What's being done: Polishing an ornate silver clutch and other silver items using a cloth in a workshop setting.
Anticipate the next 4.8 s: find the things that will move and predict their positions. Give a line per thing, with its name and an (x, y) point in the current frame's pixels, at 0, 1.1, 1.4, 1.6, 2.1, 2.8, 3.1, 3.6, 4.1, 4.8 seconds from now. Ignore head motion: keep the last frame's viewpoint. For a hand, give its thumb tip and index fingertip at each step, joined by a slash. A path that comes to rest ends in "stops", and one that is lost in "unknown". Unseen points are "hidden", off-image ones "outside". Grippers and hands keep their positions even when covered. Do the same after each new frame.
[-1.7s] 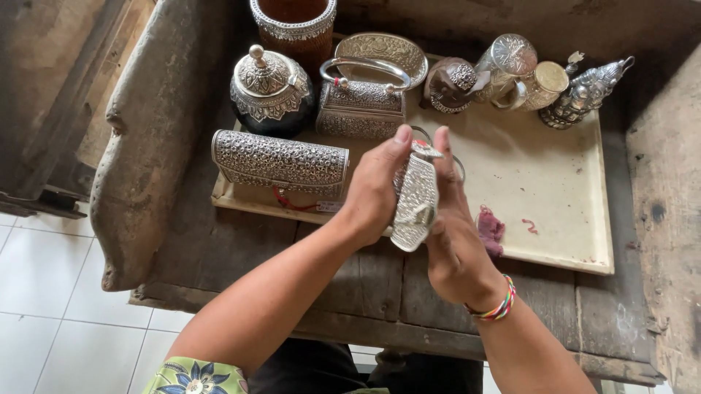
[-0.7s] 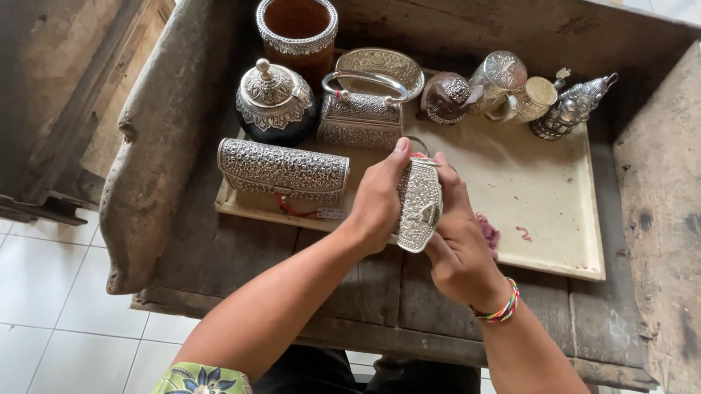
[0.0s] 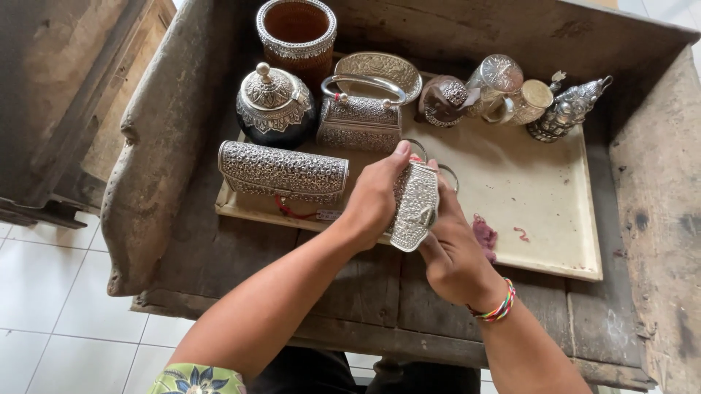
small ornate silver clutch: (414, 206) (413, 206) (407, 179) (417, 186) (401, 174) (399, 170) (392, 163) (372, 157) (429, 130) (400, 148)
small maroon polishing cloth: hidden hidden (429, 181) (437, 177) (477, 174) (410, 197) (406, 191) hidden hidden hidden
left hand: (405, 143)/(425, 179) (401, 157)/(410, 184) (408, 169)/(421, 136) (408, 178)/(428, 141) (398, 179)/(408, 128) (398, 162)/(400, 121) (390, 162)/(404, 124) (361, 180)/(377, 109) (411, 129)/(423, 75) (380, 152)/(396, 94)
right hand: (411, 226)/(396, 180) (409, 237)/(405, 230) (437, 205)/(431, 201) (450, 194)/(443, 190) (492, 182)/(490, 176) (407, 218)/(402, 213) (404, 223)/(398, 201) (387, 268)/(368, 226) (434, 216)/(431, 184) (396, 263)/(387, 216)

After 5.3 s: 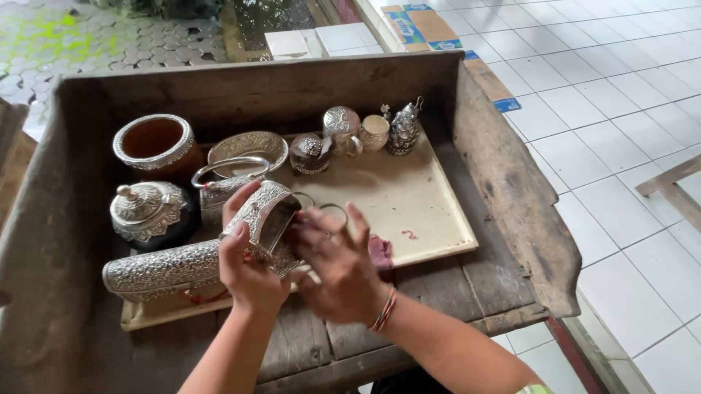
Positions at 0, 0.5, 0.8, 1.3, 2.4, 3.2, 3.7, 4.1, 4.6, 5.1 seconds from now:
small ornate silver clutch: (266, 222) (258, 219) (248, 216) (257, 219) (245, 214) (252, 216) (256, 218) stops
left hand: (245, 231)/(263, 185) (232, 234)/(246, 185) (220, 233)/(236, 184) (236, 230)/(239, 182) (221, 228)/(227, 176) (220, 228)/(237, 180) (222, 224)/(237, 176) (220, 222)/(235, 175) (232, 225)/(244, 177) (226, 229)/(238, 179)
right hand: (289, 271)/(284, 242) (288, 300)/(267, 267) (272, 305)/(255, 269) (283, 272)/(274, 242) (274, 295)/(258, 266) (286, 278)/(267, 261) (288, 255)/(281, 227) (285, 259)/(279, 228) (282, 274)/(276, 248) (286, 276)/(269, 256)

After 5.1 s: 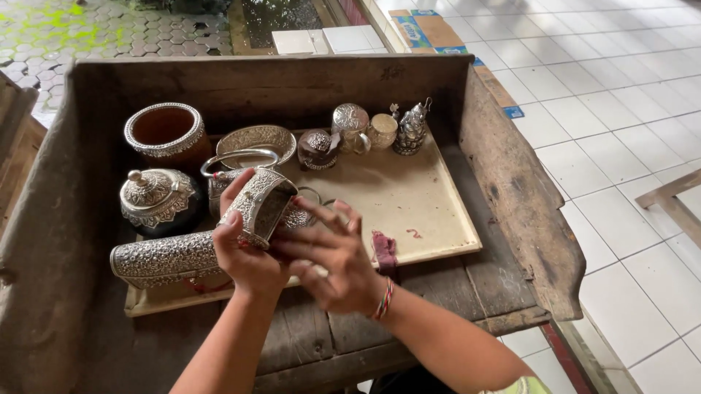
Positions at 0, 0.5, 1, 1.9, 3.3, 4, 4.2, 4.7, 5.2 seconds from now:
left hand: (232, 219)/(245, 170) (249, 223)/(261, 174) (237, 220)/(251, 173) (241, 219)/(252, 174) (249, 218)/(259, 173) (236, 214)/(249, 173) (239, 219)/(256, 171) (238, 221)/(246, 167) (241, 215)/(255, 168)
right hand: (290, 267)/(273, 247) (301, 256)/(287, 228) (298, 257)/(279, 239) (289, 272)/(270, 252) (296, 256)/(278, 229) (286, 294)/(270, 260) (299, 263)/(285, 222) (293, 274)/(275, 249) (292, 264)/(278, 242)

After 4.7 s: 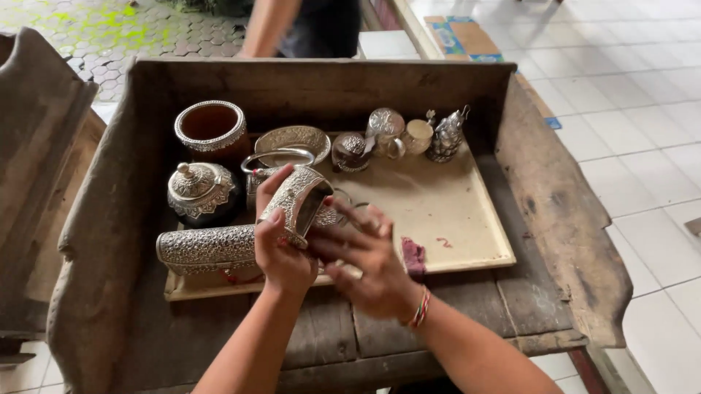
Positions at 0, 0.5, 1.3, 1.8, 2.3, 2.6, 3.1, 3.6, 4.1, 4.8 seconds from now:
small ornate silver clutch: (298, 205) (302, 206) (300, 203) (301, 201) (309, 207) (315, 207) (343, 220) stops
small maroon polishing cloth: hidden hidden (319, 226) (325, 227) (331, 228) (354, 219) (389, 206) (381, 206) (355, 243) (356, 233)
left hand: (276, 215)/(285, 164) (279, 210)/(293, 165) (270, 206)/(291, 159) (274, 202)/(289, 159) (283, 210)/(300, 164) (292, 211)/(309, 165) (321, 218)/(334, 175) (325, 223)/(340, 182) (343, 235)/(340, 181) (354, 252)/(345, 191)
right hand: (327, 272)/(309, 246) (324, 262)/(311, 239) (334, 244)/(318, 222) (309, 279)/(302, 249) (339, 243)/(328, 223) (326, 268)/(317, 256) (398, 214)/(403, 209) (397, 221)/(396, 213) (357, 243)/(350, 245) (361, 235)/(349, 239)

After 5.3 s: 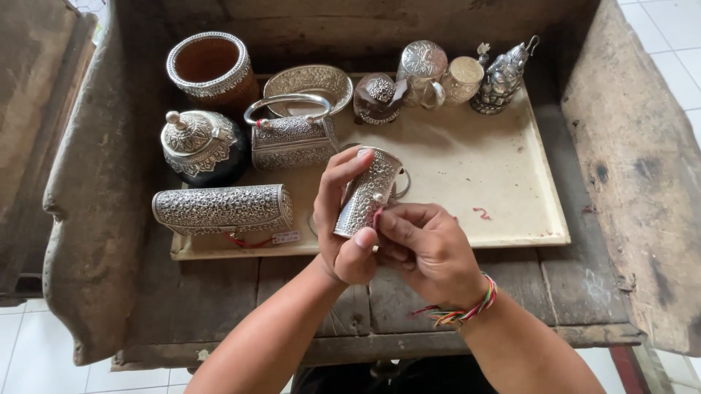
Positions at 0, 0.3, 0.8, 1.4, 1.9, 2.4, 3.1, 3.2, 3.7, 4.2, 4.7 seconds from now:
small ornate silver clutch: (368, 194) (383, 200) (384, 204) (389, 204) (390, 199) (370, 192) (376, 193) (378, 192) (384, 201) (371, 184) (355, 185)
small maroon polishing cloth: (378, 218) (413, 174) (418, 174) (416, 171) (412, 169) (381, 198) (398, 175) (396, 180) (407, 179) (424, 177) (443, 175)
left hand: (372, 237)/(370, 158) (392, 247)/(387, 160) (394, 251)/(391, 167) (398, 251)/(393, 166) (398, 244)/(395, 163) (367, 231)/(370, 154) (379, 232)/(377, 155) (382, 229)/(380, 152) (393, 245)/(390, 163) (363, 215)/(371, 147) (323, 194)/(352, 124)
right hand: (378, 214)/(376, 232) (415, 175)/(412, 213) (421, 174)/(412, 197) (419, 166)/(420, 204) (418, 170)/(410, 194) (381, 196)/(377, 206) (400, 178)/(391, 199) (398, 188)/(392, 203) (412, 179)/(405, 197) (369, 226)/(372, 234) (438, 180)/(434, 182)

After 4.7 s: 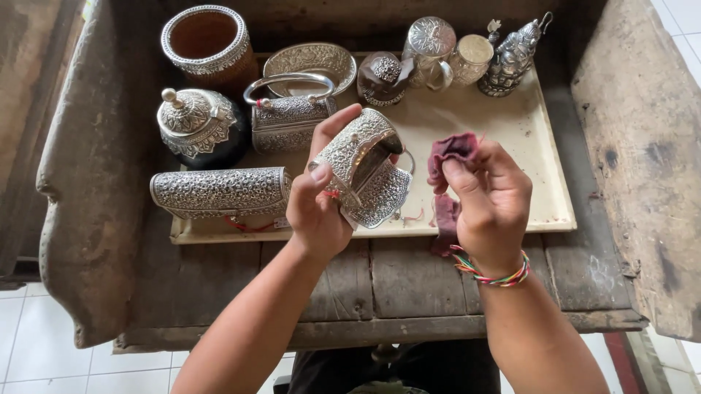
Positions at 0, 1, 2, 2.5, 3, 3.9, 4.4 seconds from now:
small ornate silver clutch: (361, 166) (388, 180) (382, 190) (378, 195) (386, 197) (384, 204) (381, 203)
small maroon polishing cloth: (452, 156) (488, 147) (410, 164) (393, 174) (400, 178) (399, 180) (393, 199)
left hand: (329, 175)/(359, 102) (413, 230)/(383, 120) (413, 234)/(390, 137) (409, 235)/(383, 150) (398, 235)/(391, 156) (403, 246)/(399, 161) (403, 250)/(403, 162)
right hand: (448, 162)/(444, 164) (493, 158)/(500, 156) (419, 162)/(411, 154) (402, 182)/(399, 174) (406, 182)/(402, 178) (406, 181)/(403, 181) (400, 201)/(396, 199)

